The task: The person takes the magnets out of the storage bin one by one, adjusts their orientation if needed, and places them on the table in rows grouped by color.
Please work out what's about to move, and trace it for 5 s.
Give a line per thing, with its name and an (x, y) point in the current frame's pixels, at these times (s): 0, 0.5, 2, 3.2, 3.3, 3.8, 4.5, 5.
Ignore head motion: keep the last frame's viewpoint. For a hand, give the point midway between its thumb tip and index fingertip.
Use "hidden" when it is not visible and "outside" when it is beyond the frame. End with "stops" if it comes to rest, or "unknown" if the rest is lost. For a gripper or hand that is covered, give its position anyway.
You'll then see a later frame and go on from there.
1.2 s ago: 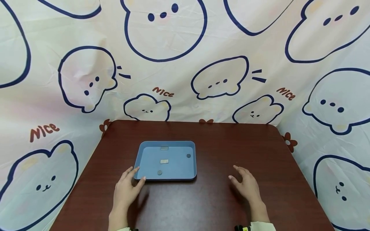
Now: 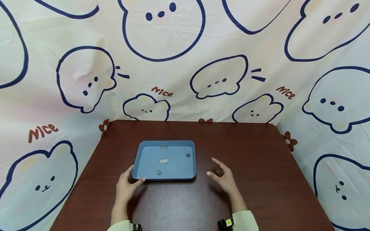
right hand: (206, 166) (200, 164) (173, 153) (164, 157) (164, 158) (162, 160) (162, 161) (165, 163)

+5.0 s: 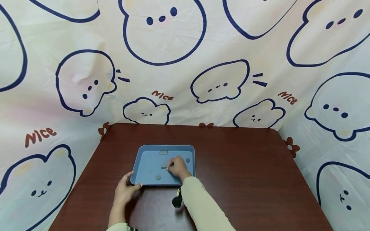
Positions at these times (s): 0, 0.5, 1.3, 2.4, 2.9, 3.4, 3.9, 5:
silver rectangular magnet: (165, 167) (166, 165) (171, 164) (187, 163) (197, 160) (206, 158) (205, 158) (203, 159)
right hand: (164, 168) (165, 165) (170, 165) (186, 164) (197, 162) (205, 159) stops

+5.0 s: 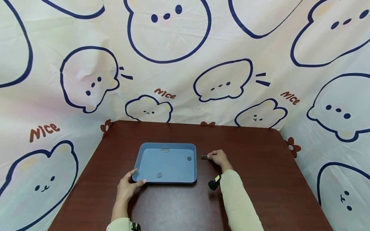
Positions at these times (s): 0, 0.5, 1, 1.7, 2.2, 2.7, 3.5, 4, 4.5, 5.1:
right hand: (204, 157) (204, 156) (204, 156) (199, 155) (192, 155) (184, 155) (173, 155) (170, 153) (166, 152) (162, 152)

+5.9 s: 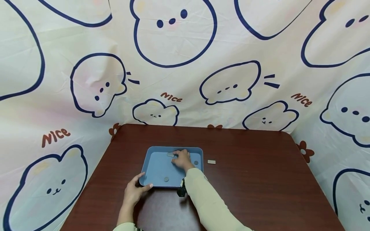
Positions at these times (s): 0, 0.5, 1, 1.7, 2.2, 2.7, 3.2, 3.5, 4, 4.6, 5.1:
silver rectangular magnet: (171, 155) (171, 155) (172, 159) (172, 164) (174, 161) (175, 162) (179, 163) (185, 163) (194, 162) (206, 160) (218, 161)
right hand: (169, 156) (169, 156) (171, 159) (171, 164) (172, 160) (173, 161) (178, 164) (184, 164) (192, 163) (206, 162) (217, 162)

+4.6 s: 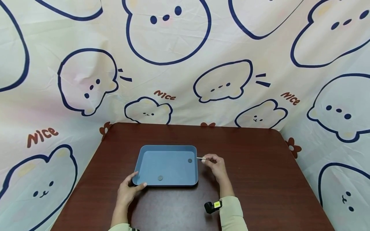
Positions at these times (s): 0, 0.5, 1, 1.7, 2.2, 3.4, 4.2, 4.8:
silver rectangular magnet: (201, 158) (211, 158) (222, 157) (227, 158) (228, 161) stops
right hand: (200, 160) (210, 159) (220, 158) (225, 158) (226, 160) (230, 160) (221, 158) (204, 157)

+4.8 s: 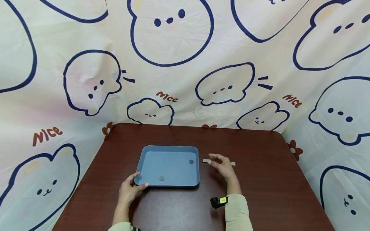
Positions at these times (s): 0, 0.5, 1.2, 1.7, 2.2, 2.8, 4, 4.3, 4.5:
dark gray round magnet: (191, 162) (191, 162) hidden hidden hidden hidden (179, 164) stops
right hand: (206, 158) (194, 157) (181, 156) (177, 157) (177, 157) (178, 155) (175, 163) stops

